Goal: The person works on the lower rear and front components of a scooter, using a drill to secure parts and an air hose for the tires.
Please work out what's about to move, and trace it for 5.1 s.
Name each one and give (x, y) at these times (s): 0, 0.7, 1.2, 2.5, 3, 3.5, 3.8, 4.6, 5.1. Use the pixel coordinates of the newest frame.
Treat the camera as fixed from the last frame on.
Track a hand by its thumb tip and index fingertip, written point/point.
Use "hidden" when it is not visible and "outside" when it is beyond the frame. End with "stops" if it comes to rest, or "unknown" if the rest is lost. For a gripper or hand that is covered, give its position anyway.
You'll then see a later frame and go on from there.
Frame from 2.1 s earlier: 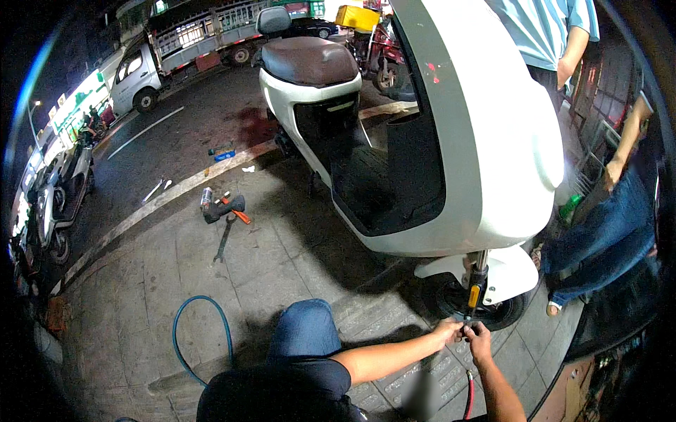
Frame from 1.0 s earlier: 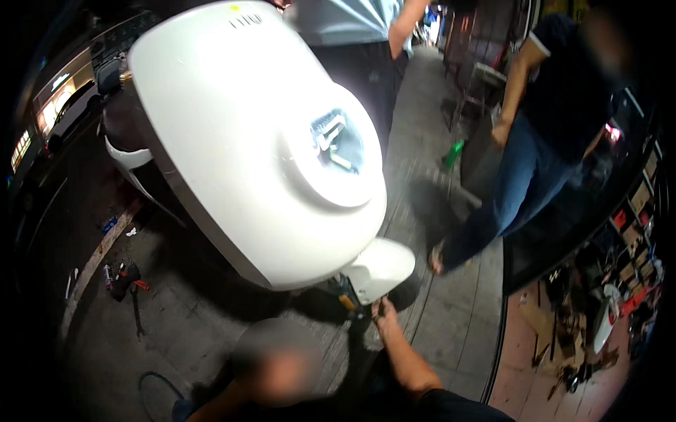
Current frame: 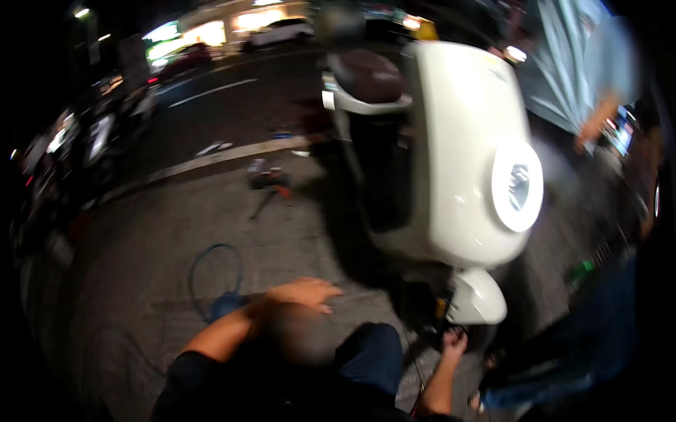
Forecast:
blue air hose with red end: (419, 399) (429, 396) (423, 402) hidden (416, 414) (419, 410) outside outside outside
left hand: (333, 313)/(343, 292) (346, 297)/(356, 280) (344, 309)/(355, 293) (340, 303)/(349, 287) (345, 309)/(356, 293) (349, 311)/(358, 297) (342, 315)/(354, 299) (338, 317)/(348, 302) (314, 315)/(323, 295)
right hand: (465, 334)/(462, 332) (476, 335)/(470, 334) (473, 336)/(468, 334) (467, 336)/(460, 333) (472, 338)/(465, 336) (475, 335)/(468, 334) (474, 334)/(467, 333) (410, 393)/(423, 390) (417, 400)/(425, 398)

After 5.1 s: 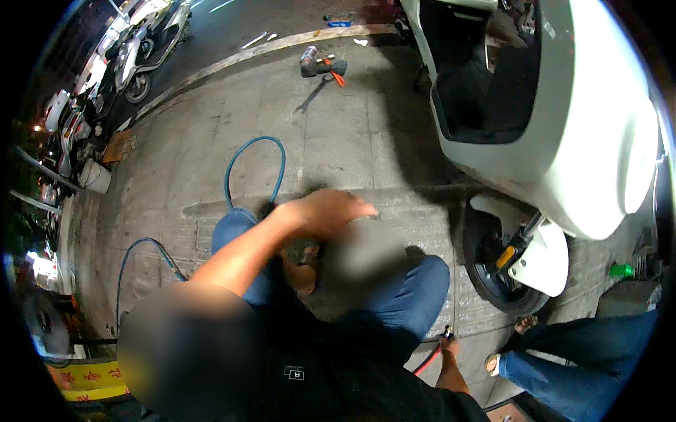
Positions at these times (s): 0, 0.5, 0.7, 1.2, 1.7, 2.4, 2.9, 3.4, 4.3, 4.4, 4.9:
blue air hose with red end: (428, 361) (430, 346) (431, 337) (435, 294) (346, 117) (320, 25) (344, 35) (320, 42) stops
green cordless drill: (336, 18) (336, 18) (336, 18) (336, 18) (336, 18) (336, 18) (336, 18) (344, 24) outside outside outside
left hand: (356, 232)/(370, 207) (366, 249)/(386, 229) (335, 191)/(340, 182) (145, 256)/(151, 261) (164, 106)/(169, 116) (163, 57)/(164, 65) (168, 48)/(165, 55) (182, 15)/(177, 21) outside outside outside
right hand: (439, 337)/(447, 336) (447, 369)/(450, 370) (458, 384)/(458, 387) (438, 239)/(457, 243) (353, 72)/(362, 82) (304, 4)/(309, 9) (308, 27)/(314, 31) (337, 36)/(337, 43) outside outside outside

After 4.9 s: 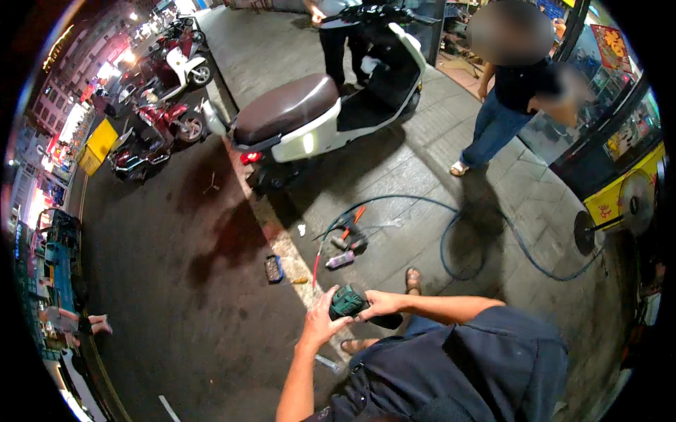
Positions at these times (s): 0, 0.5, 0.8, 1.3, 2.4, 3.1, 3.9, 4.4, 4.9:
green cordless drill: (348, 303) (441, 179) (460, 140) (433, 94) (401, 100) (392, 118) (385, 115) (380, 111) (373, 113)
left hand: (349, 321)/(334, 288) (415, 203)/(418, 186) (439, 175)/(438, 166) (424, 136)/(420, 123) (426, 162)/(425, 162) (395, 145)/(384, 136) (396, 126)/(386, 123) (388, 115)/(383, 113) (382, 118)/(378, 115)
right hand: (361, 323)/(351, 315) (436, 218)/(433, 208) (455, 188)/(454, 179) (443, 136)/(439, 132) (420, 138)/(418, 138) (399, 135)/(395, 126) (397, 133)/(392, 118) (417, 98)/(417, 97) (420, 85)/(416, 84)

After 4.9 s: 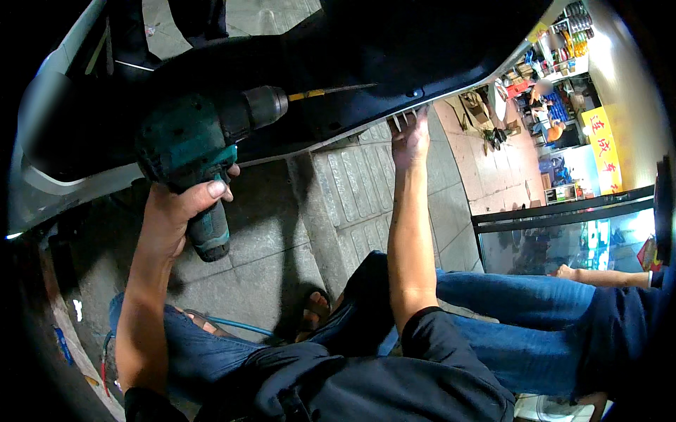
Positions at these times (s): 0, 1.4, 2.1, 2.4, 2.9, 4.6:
green cordless drill: (193, 142) (273, 122) (287, 148) (290, 147) (285, 133) (287, 138)
left hand: (219, 189)/(221, 153) (283, 121)/(286, 133) (290, 143)/(307, 151) (290, 142)/(313, 155) (298, 145)/(299, 142) (296, 149)/(305, 147)
right hand: (429, 106)/(413, 97) (458, 92)/(451, 79) (463, 89)/(451, 75) stops

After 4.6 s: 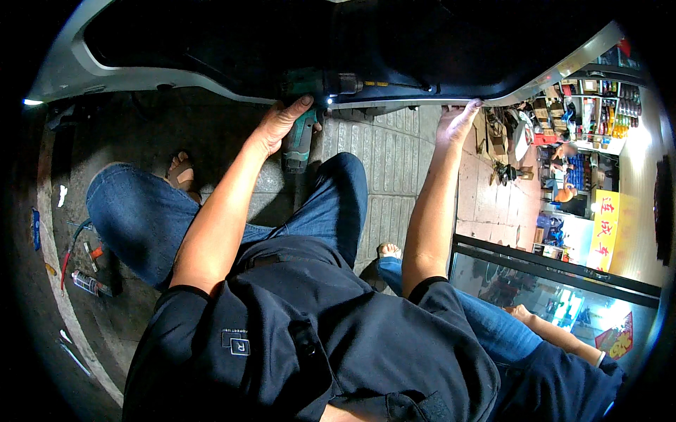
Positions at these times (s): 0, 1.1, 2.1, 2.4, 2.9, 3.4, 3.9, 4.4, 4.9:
green cordless drill: (306, 89) (306, 88) (311, 75) (307, 75) (305, 77) (307, 77) (326, 42) (330, 42) (321, 58)
left hand: (310, 99)/(319, 102) (310, 98)/(317, 103) (322, 100)/(311, 81) (318, 98)/(311, 79) (316, 96)/(311, 82) (318, 98)/(308, 80) (331, 75)/(325, 53) (338, 74)/(328, 53) (330, 90)/(321, 67)
right hand: (479, 107)/(477, 90) (479, 108)/(476, 91) (413, 92)/(404, 90) (414, 89)/(406, 84) (415, 90)/(408, 84) (415, 90)/(408, 84) (425, 99)/(420, 100) (422, 96)/(420, 98) (426, 102)/(422, 100)

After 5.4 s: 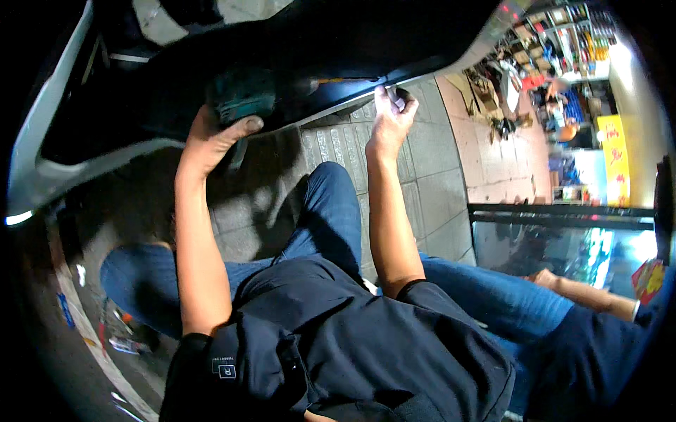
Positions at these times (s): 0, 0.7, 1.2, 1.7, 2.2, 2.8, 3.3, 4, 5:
left hand: (262, 124)/(247, 97) (263, 127)/(251, 106) (268, 130)/(255, 109) (268, 131)/(254, 110) (270, 129)/(255, 107) (266, 118)/(242, 100) (265, 120)/(258, 106) (266, 121)/(256, 105) (250, 118)/(236, 101)
right hand: (383, 89)/(395, 91) (358, 83)/(403, 78) (360, 83)/(405, 80) (360, 85)/(403, 81) (362, 85)/(405, 81) (362, 85)/(405, 81) (359, 88)/(405, 84) (396, 100)/(401, 97) (390, 92)/(391, 84)

